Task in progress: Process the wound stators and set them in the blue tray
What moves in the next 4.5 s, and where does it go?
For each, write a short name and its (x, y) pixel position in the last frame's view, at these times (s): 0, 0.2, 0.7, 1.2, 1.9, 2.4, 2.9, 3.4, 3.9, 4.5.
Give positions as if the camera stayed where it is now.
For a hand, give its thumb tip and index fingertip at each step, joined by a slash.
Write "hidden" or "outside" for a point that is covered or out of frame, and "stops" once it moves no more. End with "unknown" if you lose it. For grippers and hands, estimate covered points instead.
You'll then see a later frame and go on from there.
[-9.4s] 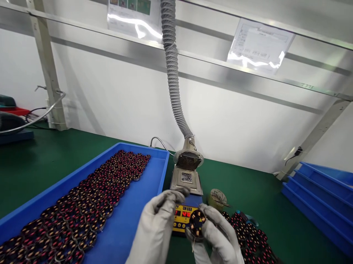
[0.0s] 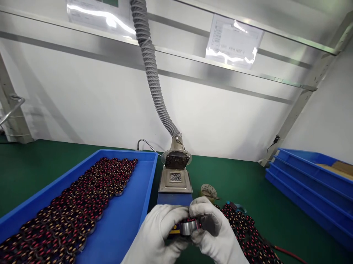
wound stator with red coils: (189, 225) (192, 232) (188, 217) (184, 217) (181, 218) (187, 220) (187, 218) (178, 228) (177, 221) (183, 219)
left hand: (193, 238)/(192, 215) (189, 232)/(195, 220) (179, 225)/(187, 208) (176, 223)/(175, 201) (178, 218)/(182, 216) (191, 230)/(192, 208) (193, 232)/(187, 203) (175, 213)/(174, 219) (166, 217)/(164, 213) (163, 214)/(167, 217)
right hand: (191, 238)/(193, 216) (196, 223)/(197, 228) (188, 223)/(183, 203) (193, 212)/(183, 208) (182, 221)/(182, 203) (197, 208)/(180, 207) (199, 206)/(181, 204) (188, 223)/(177, 214) (181, 224)/(177, 210) (179, 229)/(188, 205)

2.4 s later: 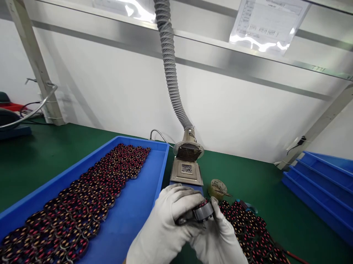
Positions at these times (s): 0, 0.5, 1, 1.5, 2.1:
wound stator with red coils: (202, 210) (203, 208) (194, 216) (192, 210) (198, 209)
left hand: (207, 220)/(209, 199) (208, 222)/(204, 194) (192, 201)/(191, 207) (183, 204)/(182, 200) (179, 201)/(184, 204)
right hand: (214, 200)/(195, 197) (216, 199)/(196, 194) (205, 213)/(193, 203) (196, 213)/(191, 199) (193, 217)/(202, 196)

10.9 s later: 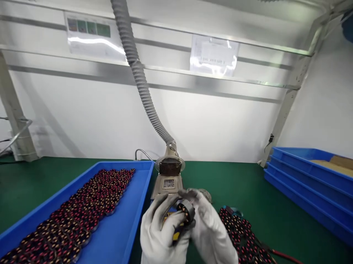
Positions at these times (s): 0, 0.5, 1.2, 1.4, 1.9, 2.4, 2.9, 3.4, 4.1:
wound stator with copper coils: (185, 213) (169, 224) (170, 218) (167, 216) (165, 225) (163, 223) (167, 226) (162, 226) (161, 232)
left hand: (181, 217)/(184, 217) (166, 232)/(170, 214) (159, 228)/(167, 214) (160, 223)/(166, 218) (165, 236)/(170, 214) (163, 223)/(163, 221) (171, 238)/(171, 217) (156, 228)/(158, 229) (140, 209)/(145, 206)
right hand: (201, 206)/(191, 189) (167, 238)/(174, 211) (169, 230)/(169, 207) (164, 227)/(167, 208) (171, 220)/(167, 212) (163, 226)/(165, 209) (176, 216)/(166, 212) (171, 221)/(162, 212) (160, 237)/(162, 228)

